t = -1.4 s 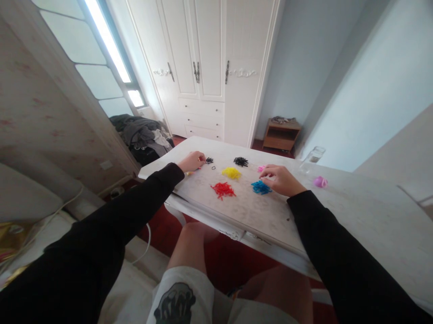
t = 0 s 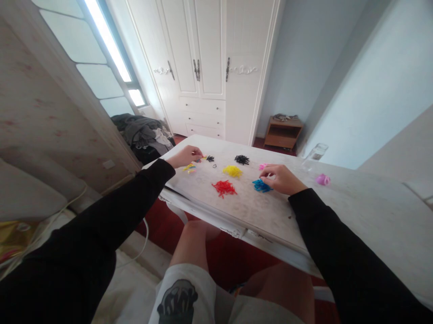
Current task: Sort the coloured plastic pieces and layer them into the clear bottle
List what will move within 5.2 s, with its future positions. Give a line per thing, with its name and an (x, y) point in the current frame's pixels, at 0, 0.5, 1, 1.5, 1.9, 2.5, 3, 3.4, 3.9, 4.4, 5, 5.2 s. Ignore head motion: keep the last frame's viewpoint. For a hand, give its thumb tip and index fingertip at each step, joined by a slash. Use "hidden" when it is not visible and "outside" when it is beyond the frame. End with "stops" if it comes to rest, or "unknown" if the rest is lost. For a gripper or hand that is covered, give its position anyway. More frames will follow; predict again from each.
small bunch of mixed-colour plastic pieces: (200, 157) (240, 161) (252, 162) (247, 161) (249, 158) (250, 159) (237, 153) (246, 157) (249, 160) stops
left hand: (204, 158)/(202, 159) (243, 163)/(240, 162) (256, 163)/(254, 164) (253, 161)/(249, 163) (253, 160)/(250, 160) (252, 160)/(252, 160) (239, 155)/(243, 152) (249, 158)/(246, 155) (252, 163)/(251, 161) stops
right hand: (264, 178)/(261, 182) (260, 174)/(255, 168) (258, 173)/(250, 165) (255, 173)/(248, 165) (258, 171)/(250, 163) (258, 172)/(251, 161) (259, 171)/(253, 164) (259, 171)/(253, 164) (254, 175)/(247, 163) (240, 192)/(234, 189) (255, 174)/(249, 170) (254, 174)/(248, 170)

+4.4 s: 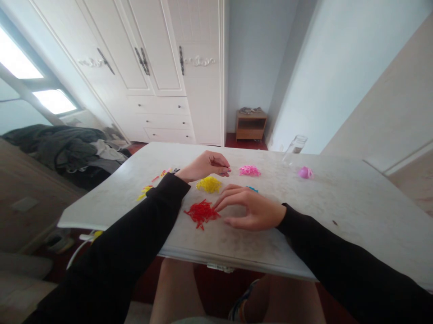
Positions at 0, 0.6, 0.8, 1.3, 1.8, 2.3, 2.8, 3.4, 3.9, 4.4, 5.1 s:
small bunch of mixed-colour plastic pieces: (227, 170) (230, 173) (230, 172) (230, 174) (229, 173) (223, 163) (217, 162) (213, 162) (217, 162) (216, 159) (215, 159)
left hand: (232, 172)/(228, 168) (232, 174)/(232, 171) (232, 174)/(232, 169) (231, 175)/(233, 169) (231, 174)/(231, 167) (227, 163)/(222, 159) (223, 164)/(217, 159) (221, 164)/(213, 157) (223, 164)/(216, 156) (221, 158)/(215, 154) (221, 161)/(215, 153)
right hand: (226, 220)/(216, 218) (238, 185)/(230, 181) (237, 186)/(229, 182) (237, 187)/(226, 181) (239, 182)/(230, 179) (253, 170)/(250, 170) (250, 170)/(249, 173) (250, 172)/(248, 174) stops

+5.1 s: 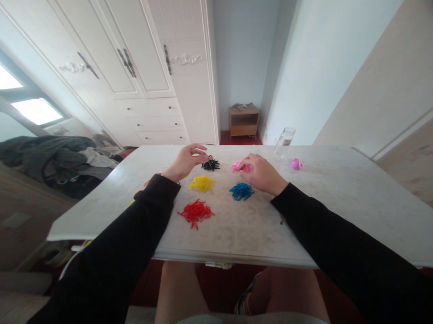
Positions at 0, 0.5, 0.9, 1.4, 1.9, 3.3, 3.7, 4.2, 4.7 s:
small bunch of mixed-colour plastic pieces: (206, 157) (207, 157) (207, 156) (206, 158) (206, 158) (219, 173) (220, 174) (220, 169) (221, 169)
left hand: (211, 159)/(206, 151) (211, 157)/(206, 151) (213, 158)/(207, 152) (212, 160)/(206, 153) (212, 158)/(206, 153) (226, 179)/(228, 160) (227, 181)/(229, 160) (224, 172)/(223, 156) (224, 171)/(223, 156)
right hand: (241, 171)/(239, 173) (241, 172)/(238, 173) (241, 172)/(238, 174) (240, 172)/(238, 174) (240, 173)/(237, 175) (225, 188)/(215, 179) (227, 187)/(217, 179) (244, 165)/(242, 164) (231, 179)/(224, 178)

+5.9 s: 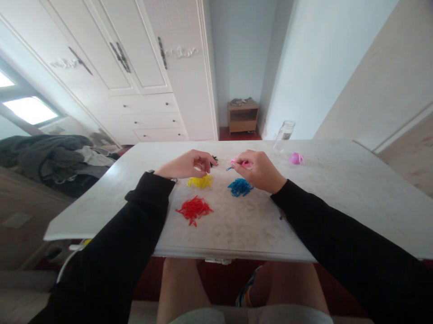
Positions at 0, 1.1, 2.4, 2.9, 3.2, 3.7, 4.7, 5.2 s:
small clump of black plastic pieces: hidden hidden (166, 171) (196, 159) (206, 161) hidden hidden hidden
black plastic ring: hidden hidden (176, 180) (176, 180) (176, 180) (176, 180) (197, 161) hidden
left hand: (208, 176)/(216, 169) (211, 167)/(213, 164) (168, 174)/(169, 175) (194, 160)/(194, 158) (201, 152)/(199, 154) (169, 171)/(171, 172) (194, 165)/(194, 164) (181, 150)/(181, 153)
right hand: (233, 165)/(234, 172) (228, 174)/(243, 185) (235, 168)/(237, 176) (233, 168)/(241, 178) (234, 169)/(241, 178) stops

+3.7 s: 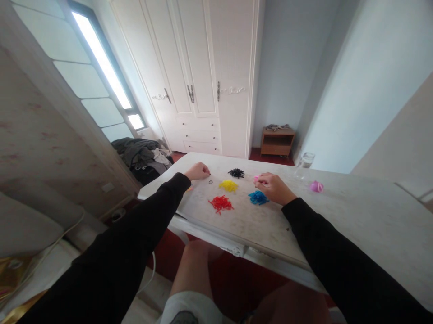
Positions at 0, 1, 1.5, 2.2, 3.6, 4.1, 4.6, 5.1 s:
black plastic ring: (210, 182) (228, 172) hidden hidden hidden hidden hidden hidden
small bunch of pink and yellow plastic pieces: hidden hidden hidden (202, 174) (229, 167) (234, 170) (230, 168) (229, 179)
left hand: (207, 175)/(209, 175) (226, 173)/(226, 173) (219, 161)/(219, 163) (203, 175)/(198, 174) (230, 169)/(228, 168) (236, 170)/(236, 170) (233, 168)/(231, 169) (230, 183)/(230, 181)

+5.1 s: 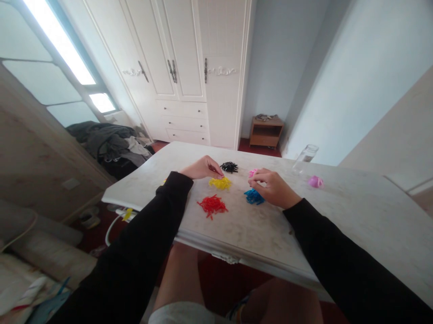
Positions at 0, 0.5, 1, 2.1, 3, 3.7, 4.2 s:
right hand: (249, 181)/(253, 190) (248, 181)/(252, 191) (248, 182)/(252, 192) (247, 178)/(242, 176) (262, 172)/(259, 172) stops

